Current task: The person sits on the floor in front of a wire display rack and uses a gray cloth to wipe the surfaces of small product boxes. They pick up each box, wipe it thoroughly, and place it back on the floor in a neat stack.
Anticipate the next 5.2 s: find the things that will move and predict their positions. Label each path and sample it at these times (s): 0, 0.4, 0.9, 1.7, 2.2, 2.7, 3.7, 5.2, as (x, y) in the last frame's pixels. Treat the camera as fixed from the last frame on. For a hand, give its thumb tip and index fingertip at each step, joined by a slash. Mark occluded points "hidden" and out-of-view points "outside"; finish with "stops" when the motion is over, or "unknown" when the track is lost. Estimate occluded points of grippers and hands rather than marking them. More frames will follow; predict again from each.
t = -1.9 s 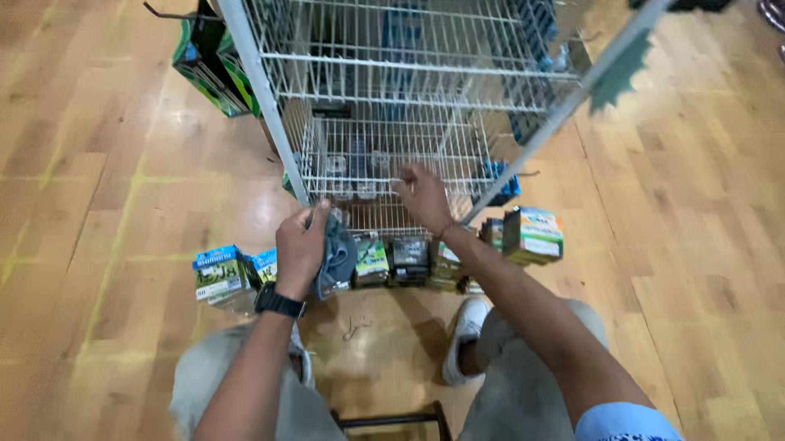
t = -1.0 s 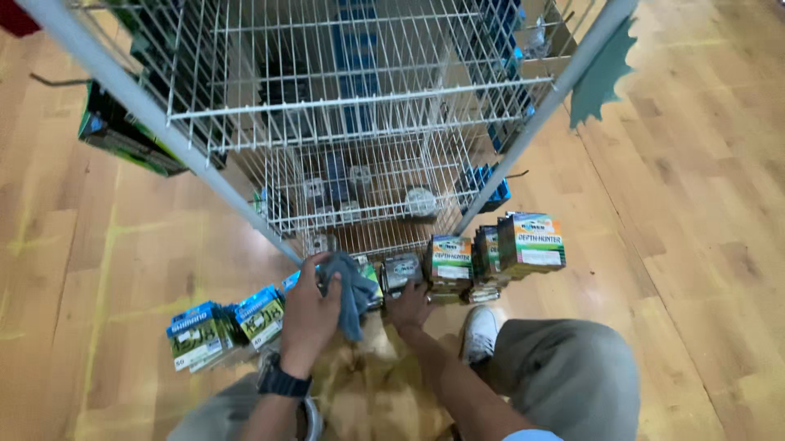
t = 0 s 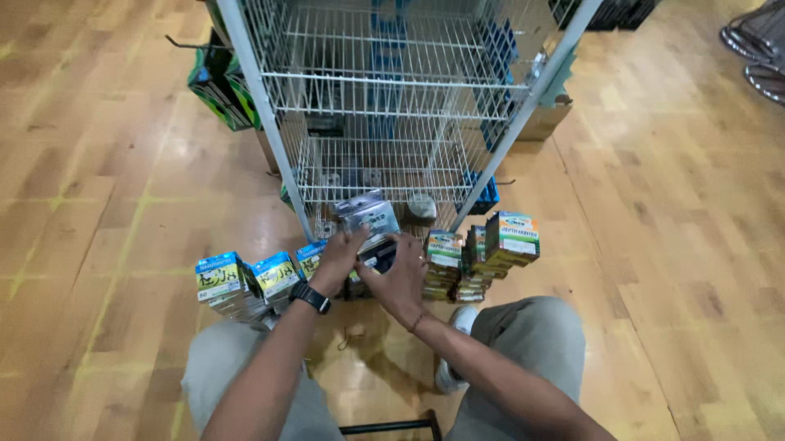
gray cloth: (366, 240) (390, 258) (408, 219) (402, 208) (410, 253) (390, 210) (379, 210) (396, 208)
black PowerPro fishing line box: (370, 228) (357, 209) (340, 188) (366, 176) (379, 187) (374, 187) (373, 202) (378, 210)
left hand: (364, 228)/(359, 255) (349, 184)/(350, 192) (321, 172)/(309, 192) (382, 200)/(350, 179) (387, 191)/(354, 187) (385, 207)/(351, 201) (373, 218)/(370, 192) (381, 223)/(378, 202)
right hand: (350, 268)/(386, 238) (408, 207)/(388, 192) (416, 206)/(413, 190) (389, 202)/(401, 200) (400, 231)/(419, 225) (369, 218)/(390, 207) (384, 215)/(367, 213) (405, 207)/(390, 197)

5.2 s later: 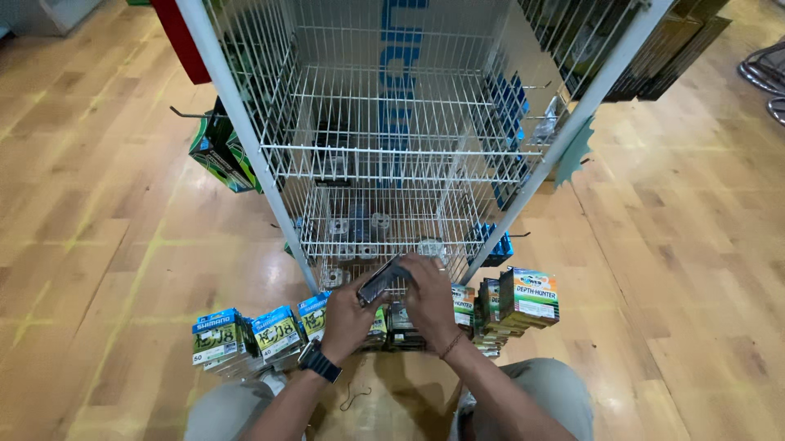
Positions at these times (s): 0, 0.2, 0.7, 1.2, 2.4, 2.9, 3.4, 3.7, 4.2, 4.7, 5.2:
gray cloth: (400, 274) (377, 292) (432, 261) (402, 276) (416, 267) (448, 253) (417, 266) (422, 267) (373, 299) (390, 287) (382, 293)
black PowerPro fishing line box: (379, 281) (380, 280) (380, 283) (387, 295) (387, 285) (382, 289) (389, 292) (387, 284) (380, 274) (374, 288) (388, 281)
left hand: (383, 290)/(381, 266) (382, 289)/(381, 264) (375, 296)/(371, 280) (396, 307)/(375, 267) (391, 298)/(387, 278) (382, 299)/(372, 279) (403, 309)/(394, 295) (390, 293)/(391, 267) (371, 305)/(378, 257) (385, 294)/(394, 258) (393, 303)/(398, 290)
right hand: (410, 273)/(393, 262) (390, 291)/(371, 286) (437, 262)/(422, 249) (402, 276)/(395, 262) (412, 265)/(404, 259) (448, 242)/(446, 233) (415, 265)/(410, 252) (425, 268)/(412, 254) (376, 295)/(357, 292) (385, 282)/(380, 268) (380, 290)/(378, 274)

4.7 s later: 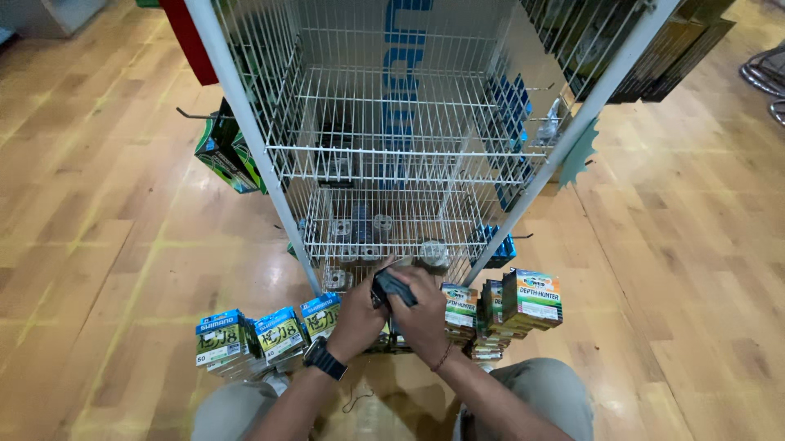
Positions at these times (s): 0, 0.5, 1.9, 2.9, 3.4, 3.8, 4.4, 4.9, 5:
gray cloth: (395, 288) (388, 294) (318, 286) (357, 283) (386, 270) (418, 260) (443, 283) (378, 297) (384, 293)
black PowerPro fishing line box: (379, 288) (393, 281) (324, 280) (362, 262) (370, 255) (379, 263) (367, 270) (364, 289) (368, 288)
left hand: (390, 295)/(399, 259) (397, 304)/(403, 291) (292, 278)/(320, 267) (331, 256)/(339, 259) (364, 258)/(363, 256) (367, 255)/(362, 261) (339, 250)/(351, 254) (349, 247)/(348, 247) (357, 238)/(355, 240)
right hand: (390, 282)/(385, 268) (385, 290)/(383, 274) (333, 301)/(314, 282) (361, 317)/(349, 297) (377, 301)/(374, 272) (413, 285)/(410, 265) (445, 278)/(442, 261) (381, 310)/(371, 294) (382, 306)/(376, 297)

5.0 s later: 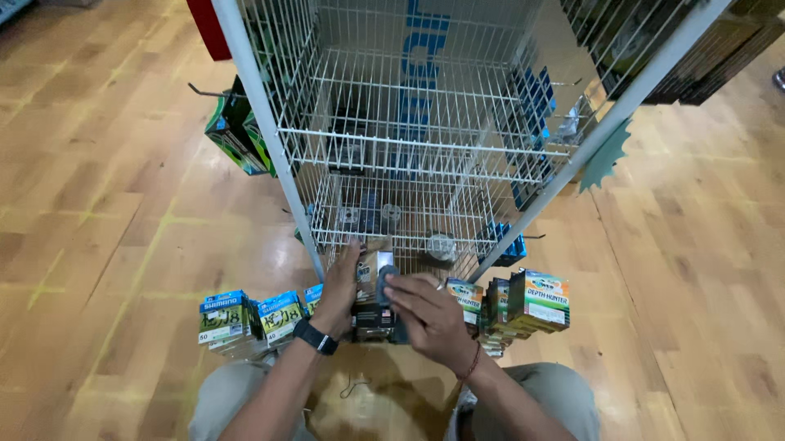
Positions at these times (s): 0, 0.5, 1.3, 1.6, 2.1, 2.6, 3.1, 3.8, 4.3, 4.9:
gray cloth: (389, 290) (402, 274) (391, 297) (397, 310) (408, 329) (429, 318) (417, 271) (426, 271) (423, 268) (401, 284)
black PowerPro fishing line box: (373, 284) (380, 282) (369, 267) (366, 269) (374, 269) (402, 283) (397, 280) (402, 282) (396, 283) (392, 284)
left hand: (365, 233)/(363, 233) (373, 240)/(367, 239) (348, 235)/(345, 233) (342, 241)/(356, 255) (354, 231)/(353, 244) (397, 307)/(414, 273) (397, 290)/(399, 262) (396, 293)/(399, 267) (391, 291)/(393, 266) (384, 300)/(394, 271)
right hand: (386, 304)/(381, 294) (413, 278)/(394, 268) (400, 296)/(382, 293) (401, 292)/(384, 285) (390, 293)/(389, 293) (418, 268)/(416, 282) (413, 273)/(407, 263) (424, 265)/(419, 256) (419, 275)/(413, 268) (401, 294)/(395, 283)

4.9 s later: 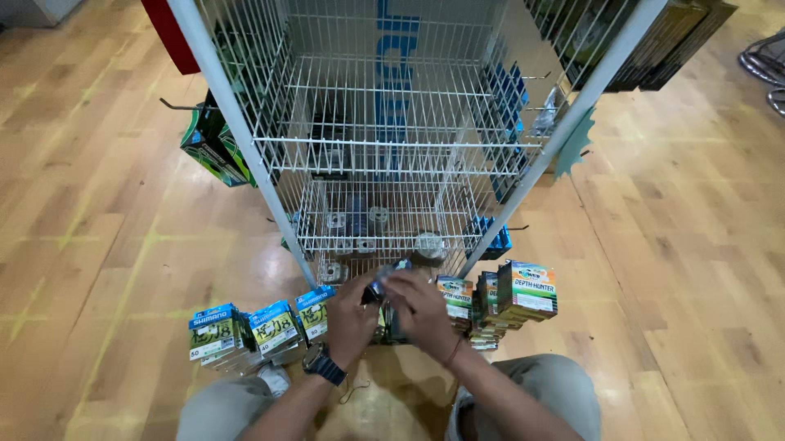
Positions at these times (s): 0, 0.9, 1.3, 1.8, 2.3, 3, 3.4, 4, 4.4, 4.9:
gray cloth: (388, 282) (425, 290) (426, 267) (388, 277) (406, 269) (395, 270) (415, 274) (412, 284) (394, 312) (378, 287)
black PowerPro fishing line box: (379, 283) (397, 270) (382, 271) (380, 281) (385, 285) (380, 286) (382, 284) (382, 262) (363, 259) (381, 271)
left hand: (373, 299)/(381, 269) (376, 290)/(375, 261) (376, 292)/(376, 257) (374, 294)/(378, 267) (380, 295)/(382, 270) (381, 292)/(380, 266) (380, 294)/(383, 268) (371, 264)/(339, 260) (367, 265)/(353, 292) (364, 294)/(370, 260)
right hand: (388, 291)/(381, 281) (424, 270)/(422, 249) (433, 261)/(432, 244) (395, 290)/(381, 282) (410, 269)/(397, 261) (394, 288)/(386, 285) (419, 261)/(411, 256) (395, 281)/(406, 268) (392, 303)/(384, 282) (381, 301)/(366, 284)

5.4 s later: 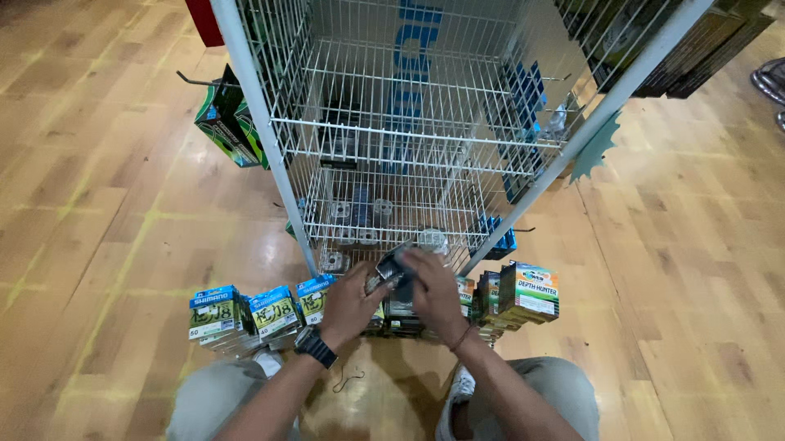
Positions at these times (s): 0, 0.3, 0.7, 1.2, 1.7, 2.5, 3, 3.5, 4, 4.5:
gray cloth: (402, 269) (431, 261) (387, 276) (404, 266) (390, 259) (428, 302) (407, 317) (419, 277) (391, 280) (392, 275)
black PowerPro fishing line box: (389, 272) (394, 265) (392, 266) (391, 282) (381, 273) (365, 260) (391, 261) (383, 277) (380, 282) (384, 285)
left hand: (388, 280)/(382, 264) (391, 277)/(376, 247) (387, 295)/(381, 255) (401, 287)/(386, 255) (368, 250)/(365, 243) (335, 246)/(324, 243) (383, 268)/(365, 251) (352, 248)/(389, 245) (391, 246)/(401, 251) (378, 256)/(397, 251)
right hand: (415, 268)/(397, 253) (435, 255)/(431, 238) (392, 280)/(381, 265) (415, 264)/(402, 246) (383, 284)/(384, 255) (443, 284)/(424, 265) (392, 279)/(407, 259) (430, 256)/(435, 232) (398, 268)/(392, 239) (397, 263)/(383, 241)

